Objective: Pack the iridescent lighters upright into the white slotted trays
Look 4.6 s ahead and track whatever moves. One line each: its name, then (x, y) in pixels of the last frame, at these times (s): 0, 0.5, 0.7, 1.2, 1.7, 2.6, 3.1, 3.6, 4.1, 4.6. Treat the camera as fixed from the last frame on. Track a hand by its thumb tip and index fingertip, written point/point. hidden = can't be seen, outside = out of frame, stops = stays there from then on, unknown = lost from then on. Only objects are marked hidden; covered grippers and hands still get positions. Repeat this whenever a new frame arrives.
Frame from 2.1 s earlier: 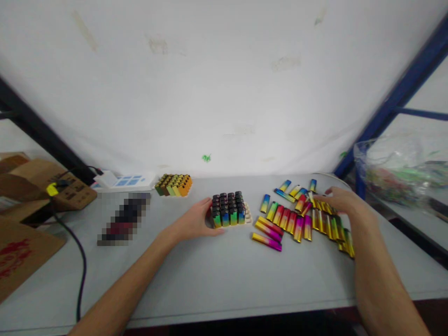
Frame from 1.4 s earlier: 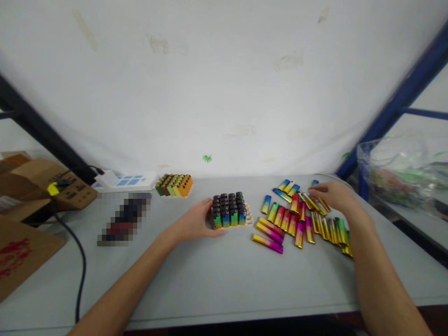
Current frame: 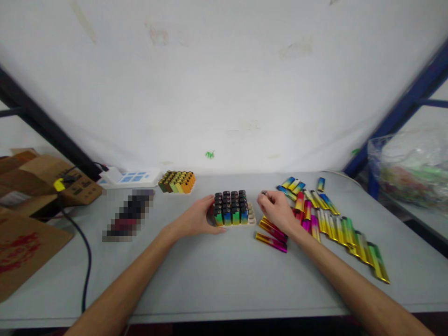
gold iridescent lighter: (264, 194) (254, 193) (255, 197) (250, 199) stops
gold iridescent lighter: hidden hidden hidden hidden hidden (311, 196) (294, 181) (265, 195) (256, 193) (252, 204)
right hand: (258, 197)/(266, 209) (251, 195)/(247, 195) (252, 194)/(246, 188) (250, 205)/(246, 204) (293, 188)/(289, 185) (306, 188)/(308, 190) (290, 174)/(289, 175) (258, 195)/(268, 209) (255, 194)/(256, 199) (254, 203)/(255, 204)

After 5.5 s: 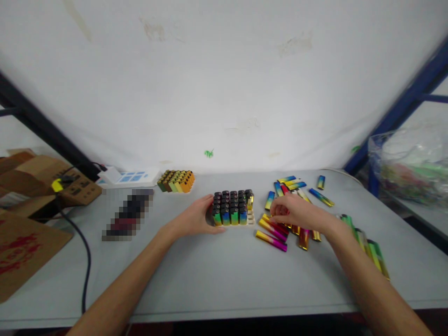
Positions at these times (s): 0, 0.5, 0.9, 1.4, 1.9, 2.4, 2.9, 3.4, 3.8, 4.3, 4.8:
red and gold iridescent lighter: (274, 222) (270, 200) (271, 183) (275, 184) (273, 185) (271, 187) (255, 203) (252, 206) stops
right hand: (272, 218)/(274, 218) (267, 198)/(272, 198) (270, 185)/(276, 185) (266, 183)/(269, 191) unknown

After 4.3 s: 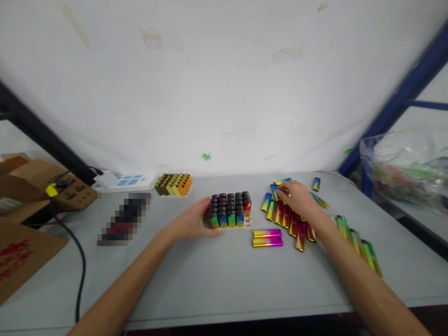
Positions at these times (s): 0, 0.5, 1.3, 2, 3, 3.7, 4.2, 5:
blue and gold iridescent lighter: (276, 192) (270, 185) (268, 189) (251, 210) (247, 212) stops
red and gold iridescent lighter: (282, 192) (282, 192) (282, 192) (282, 192) (282, 192) (279, 193) (267, 189) (265, 199)
right hand: (278, 190)/(279, 191) (267, 185)/(267, 187) (259, 189)/(266, 202) (249, 204)/(260, 214) (258, 208)/(265, 212) (277, 193)/(281, 195) (268, 187)/(266, 181) (262, 187)/(266, 207)

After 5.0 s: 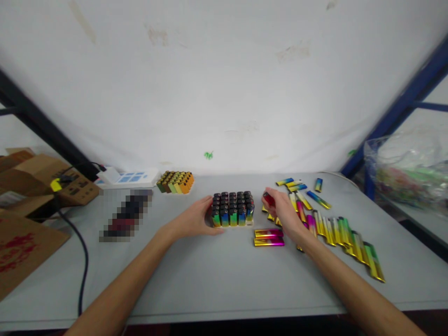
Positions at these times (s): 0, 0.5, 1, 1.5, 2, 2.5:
white slotted tray of lighters: (233, 214) (233, 214) (233, 214) (233, 214) (234, 214) (235, 202)
gold iridescent lighter: (248, 194) (248, 194) (248, 194) (248, 194) (247, 193) (249, 181)
gold iridescent lighter: (249, 198) (249, 198) (249, 198) (249, 198) (248, 197) (250, 185)
red and gold iridescent lighter: (250, 202) (250, 202) (250, 202) (250, 202) (247, 200) (251, 189)
blue and gold iridescent lighter: (250, 212) (250, 212) (250, 212) (250, 212) (250, 205) (253, 193)
red and gold iridescent lighter: (268, 199) (267, 195) (259, 207) (254, 215) (251, 215) (253, 203)
left hand: (222, 231)/(225, 206) (222, 232)/(225, 207) (222, 232)/(225, 207) (223, 232)/(226, 206) (224, 234)/(225, 207) (226, 219)/(219, 197)
right hand: (265, 187)/(269, 207) (266, 183)/(260, 200) (256, 200)/(258, 203) (252, 216)/(260, 217) (248, 228)/(251, 201) (246, 215)/(243, 182)

